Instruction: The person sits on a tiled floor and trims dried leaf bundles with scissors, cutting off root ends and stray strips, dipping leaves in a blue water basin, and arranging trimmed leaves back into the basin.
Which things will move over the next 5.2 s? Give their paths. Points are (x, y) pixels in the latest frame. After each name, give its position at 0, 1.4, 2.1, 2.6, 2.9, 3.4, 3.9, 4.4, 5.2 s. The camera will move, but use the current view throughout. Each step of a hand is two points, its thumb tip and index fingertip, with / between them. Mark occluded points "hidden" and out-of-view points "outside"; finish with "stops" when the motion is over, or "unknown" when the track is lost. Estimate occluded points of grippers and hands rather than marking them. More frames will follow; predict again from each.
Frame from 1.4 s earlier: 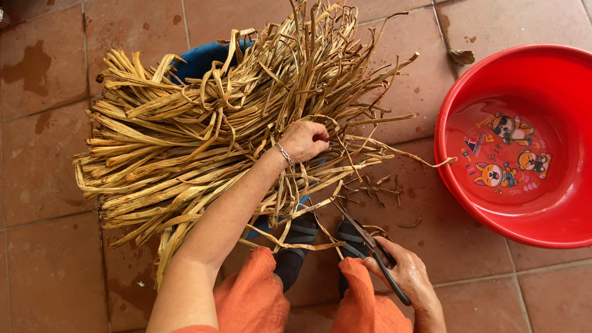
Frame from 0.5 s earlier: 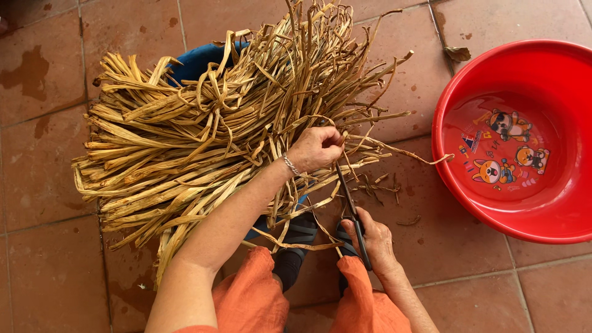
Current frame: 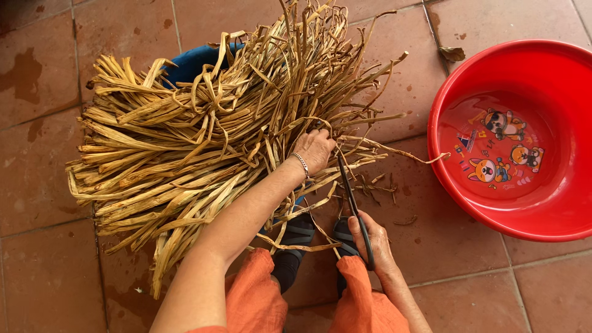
black scissors: (354, 210) (346, 207) (358, 207) (365, 204) (351, 195) (345, 200) (362, 213) (348, 206) (340, 202)
left hand: (326, 150)/(327, 148) (336, 159)/(340, 158) (330, 138)/(332, 127) (342, 136)/(343, 129) (336, 131)/(336, 122) (341, 137)/(338, 129) (325, 162)/(330, 159) (309, 156)/(306, 151) (315, 169)/(316, 166)
right hand: (351, 218)/(352, 213) (338, 221)/(355, 193) (348, 225)/(362, 206) (353, 217)/(371, 195) (340, 212)/(358, 187) (334, 207)/(347, 192) (352, 222)/(363, 206) (344, 220)/(352, 205) (335, 216)/(346, 197)

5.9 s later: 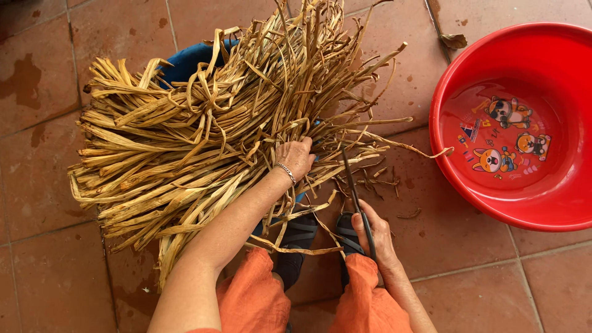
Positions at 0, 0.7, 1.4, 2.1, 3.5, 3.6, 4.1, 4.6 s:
black scissors: (358, 204) (355, 203) (349, 206) (345, 201) (352, 213) (352, 211) (342, 224) (349, 215)
left hand: (312, 158)/(306, 147) (312, 158)/(309, 151) (311, 159)/(308, 153) (312, 172)/(313, 167) (311, 152)/(310, 151) (314, 152)/(312, 148) (313, 152)/(314, 149) (312, 144)/(311, 143)
right hand: (356, 213)/(359, 200) (350, 215)/(357, 197) (345, 214)/(346, 206) (340, 211)/(345, 196) (348, 228)/(354, 210) (348, 226)/(353, 208) (337, 236)/(345, 217) (344, 228)/(352, 208)

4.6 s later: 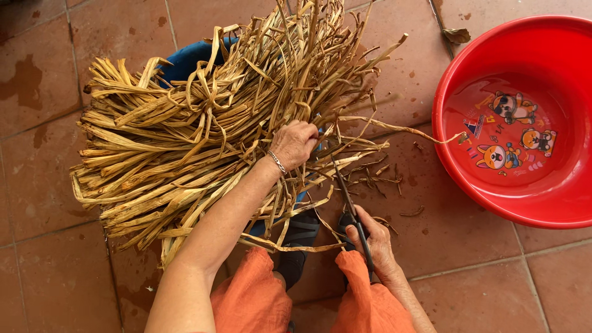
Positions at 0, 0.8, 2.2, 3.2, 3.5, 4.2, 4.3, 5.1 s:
black scissors: (352, 213) (354, 208) (364, 214) (356, 209) (375, 219) (394, 195) (388, 200) (370, 187)
left hand: (314, 142)/(312, 141) (316, 155)/(315, 150) (328, 167)/(321, 155) (318, 155)/(313, 149) (315, 156)/(310, 151) (316, 158)/(312, 150) (318, 159)/(314, 151) (321, 164)/(319, 158)
right hand: (347, 226)/(354, 205) (351, 218)/(356, 203) (360, 230)/(366, 215) (354, 213)/(348, 213) (381, 222)/(370, 210) (389, 197)/(380, 193) (382, 207)/(382, 195) (365, 191)/(364, 186)

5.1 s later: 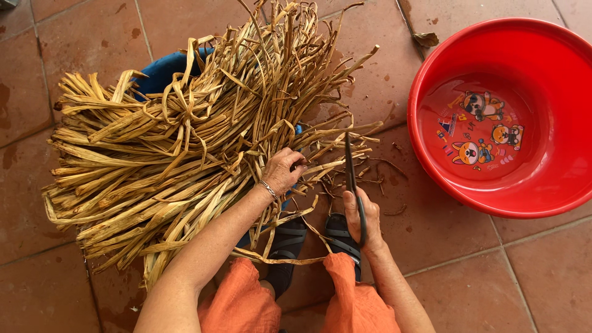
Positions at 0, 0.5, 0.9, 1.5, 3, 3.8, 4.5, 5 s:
black scissors: (352, 189) (377, 222) (376, 224) (364, 221) (349, 202) (347, 190) (355, 198) (356, 193)
left hand: (305, 168)/(302, 163) (297, 169)/(303, 166) (294, 170)/(302, 166) (297, 174)/(303, 170) (291, 151)/(284, 145) (302, 157)/(298, 155) (298, 157)/(299, 152) (288, 150)/(289, 151)
right hand: (347, 192)/(347, 188) (392, 232)/(364, 213) (393, 236)/(365, 218) (368, 233)/(362, 216) (351, 210)/(346, 193) (343, 202)/(348, 185) (364, 202)/(349, 189) (357, 198)/(341, 193)

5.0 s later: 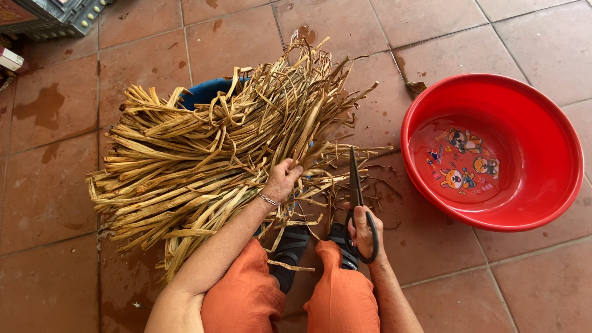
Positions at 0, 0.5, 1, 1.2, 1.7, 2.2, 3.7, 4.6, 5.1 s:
black scissors: (358, 206) (348, 233) (350, 224) (361, 226) (375, 227) (416, 233) (342, 207) stops
left hand: (300, 168)/(301, 170) (285, 159)/(288, 160) (282, 164)/(286, 164) (284, 168)/(288, 167) (292, 172)/(293, 172) (308, 176)/(312, 169) (290, 157)/(292, 154) (298, 168)/(295, 168) (301, 168)/(302, 167)
right hand: (359, 208)/(345, 207) (366, 227)/(336, 235) (366, 224)/(339, 221) (368, 234)/(354, 214) (386, 241)/(373, 213) (413, 254)/(412, 223) (346, 208)/(337, 214) (335, 219)/(341, 201) (334, 211)/(339, 205)

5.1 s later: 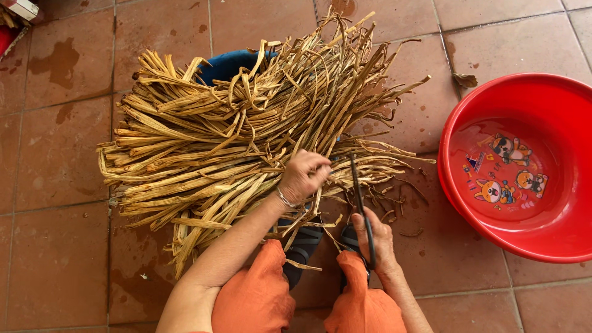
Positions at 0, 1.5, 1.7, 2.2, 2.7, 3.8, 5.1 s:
black scissors: (361, 209) (371, 209) (369, 207) (352, 193) (364, 197) (368, 210) (386, 214)
left hand: (323, 163)/(324, 162) (272, 117)/(273, 118) (273, 116)/(276, 116) (297, 163)/(301, 159) (310, 176)/(309, 173) (337, 138)/(316, 110) (341, 168)/(341, 160)
right hand: (354, 215)/(360, 207) (379, 205)/(360, 206) (376, 211)/(358, 202) (381, 199)/(337, 185) (376, 211)/(358, 187) (375, 203)/(356, 208) (385, 226)/(384, 209)

